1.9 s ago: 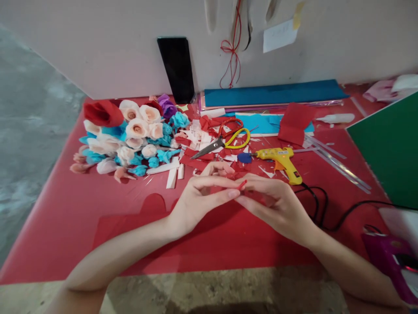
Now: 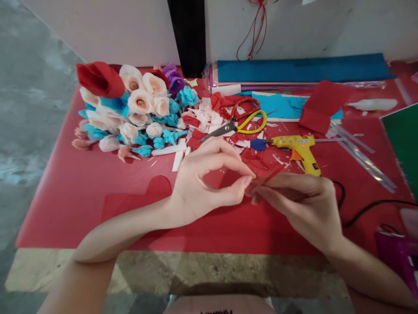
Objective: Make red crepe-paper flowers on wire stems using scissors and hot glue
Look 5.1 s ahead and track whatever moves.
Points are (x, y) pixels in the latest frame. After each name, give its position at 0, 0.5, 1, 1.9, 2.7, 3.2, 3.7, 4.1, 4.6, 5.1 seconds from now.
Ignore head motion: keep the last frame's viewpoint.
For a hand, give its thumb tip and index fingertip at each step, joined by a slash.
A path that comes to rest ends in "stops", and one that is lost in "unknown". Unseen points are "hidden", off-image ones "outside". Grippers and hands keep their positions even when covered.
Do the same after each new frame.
wire stem with red paper-wrapped tip: (263, 184) (291, 163) (287, 166) (379, 168) (335, 168) (333, 162) (303, 155) (296, 180) (298, 176) hidden
left hand: (247, 177)/(253, 180) (248, 161)/(250, 168) (266, 198)/(266, 195) (238, 161)/(238, 160) (235, 152)/(225, 158) (229, 148)/(230, 153) (223, 141)/(223, 143) (240, 168)/(252, 133) (207, 146)/(231, 132) (196, 194)/(208, 188)
right hand: (254, 191)/(256, 195) (284, 173)/(291, 170) (279, 173)/(285, 177) (415, 144)/outside (362, 147)/(364, 151) (339, 156)/(344, 156) (301, 159)/(293, 165) (289, 159)/(296, 176) (296, 166)/(298, 183) (251, 222)/(255, 235)

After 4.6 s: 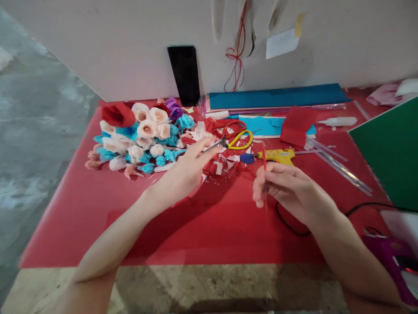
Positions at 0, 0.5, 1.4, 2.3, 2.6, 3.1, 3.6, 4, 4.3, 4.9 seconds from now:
wire stem with red paper-wrapped tip: (265, 181) hidden hidden hidden hidden (231, 220) (218, 201) (219, 196) (224, 189) (235, 216)
red crepe-paper petal: hidden (203, 198) (203, 198) (203, 198) (203, 198) (207, 193) (210, 201) (213, 202) (215, 195) (205, 195)
left hand: (201, 162)/(220, 150) (193, 205)/(204, 200) (196, 207)/(202, 206) (200, 200)/(201, 202) (199, 201)/(204, 201) (197, 194)/(203, 193) (203, 200)/(209, 198) (206, 202)/(213, 192) (204, 200)/(210, 191) (199, 198)/(204, 203)
right hand: (264, 175)/(265, 187) (242, 228)/(247, 241) (240, 227)/(242, 238) (241, 229)/(241, 238) (242, 229)/(240, 238) (236, 219)/(234, 228) (218, 204)/(215, 209) (221, 199)/(218, 207) (227, 192)/(222, 199) (236, 215)/(238, 225)

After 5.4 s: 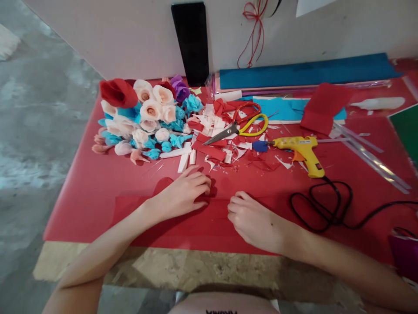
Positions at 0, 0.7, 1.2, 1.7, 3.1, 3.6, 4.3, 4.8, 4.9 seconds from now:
wire stem with red paper-wrapped tip: hidden hidden (228, 212) (264, 173) (277, 184) (278, 186) (292, 188) (280, 196) (278, 197)
red crepe-paper petal: (212, 187) (212, 187) (222, 187) (248, 185) (266, 175) (268, 175) (280, 182) (266, 193) (266, 196)
left hand: (208, 201)/(208, 198) (210, 196)/(213, 191) (209, 193)/(228, 186) (227, 193)/(243, 176) (271, 181)/(290, 172) (274, 189)/(283, 170) (266, 182)/(285, 153) (277, 183)/(278, 195) (274, 187)/(273, 195)
right hand: (234, 222)/(236, 228) (235, 217)/(236, 223) (235, 216)/(236, 223) (262, 183)/(252, 190) (273, 195)/(267, 214) (272, 192)/(271, 205) (294, 201)/(290, 199) (283, 208)/(280, 220) (283, 209)/(276, 218)

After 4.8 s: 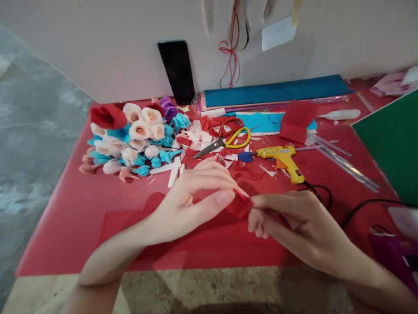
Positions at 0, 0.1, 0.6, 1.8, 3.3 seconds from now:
wire stem with red paper-wrapped tip: (252, 206) (252, 207) (260, 222) (253, 200) (245, 195)
red crepe-paper petal: (240, 204) (241, 207) (236, 199) (240, 202) (220, 183)
left hand: (242, 196)/(249, 205) (244, 199)/(246, 205) (235, 192)/(238, 198) (233, 194)/(249, 200) (219, 178)/(216, 188)
right hand: (259, 216)/(256, 228) (259, 217)/(253, 226) (265, 204)/(253, 212) (250, 201)/(252, 210) (285, 162)/(288, 155)

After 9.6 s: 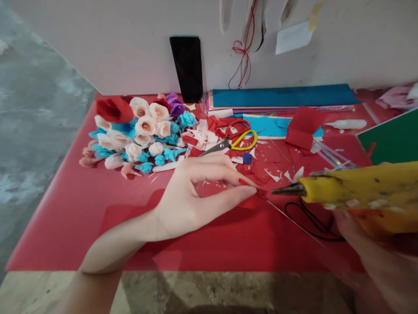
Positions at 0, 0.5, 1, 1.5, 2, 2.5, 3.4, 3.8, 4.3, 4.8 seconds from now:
wire stem with red paper-wrapped tip: (294, 222) (295, 223) (283, 220) (278, 234) (271, 230) (267, 231) (262, 227) (259, 210) (258, 206) (258, 205)
red crepe-paper petal: (257, 197) (258, 197) (254, 195) (255, 204) (257, 212) (258, 215) (255, 213) (254, 204) (254, 201) (253, 200)
yellow hot glue gun: hidden hidden (298, 160) (309, 158) stops
left hand: (254, 190)/(252, 204) (254, 191)/(252, 206) (252, 188)/(254, 196) (254, 200)/(255, 206) (254, 206)/(260, 211) (254, 212)/(259, 216) (254, 212)/(253, 219) (253, 205)/(246, 213) (253, 201)/(242, 210) (254, 200)/(243, 208)

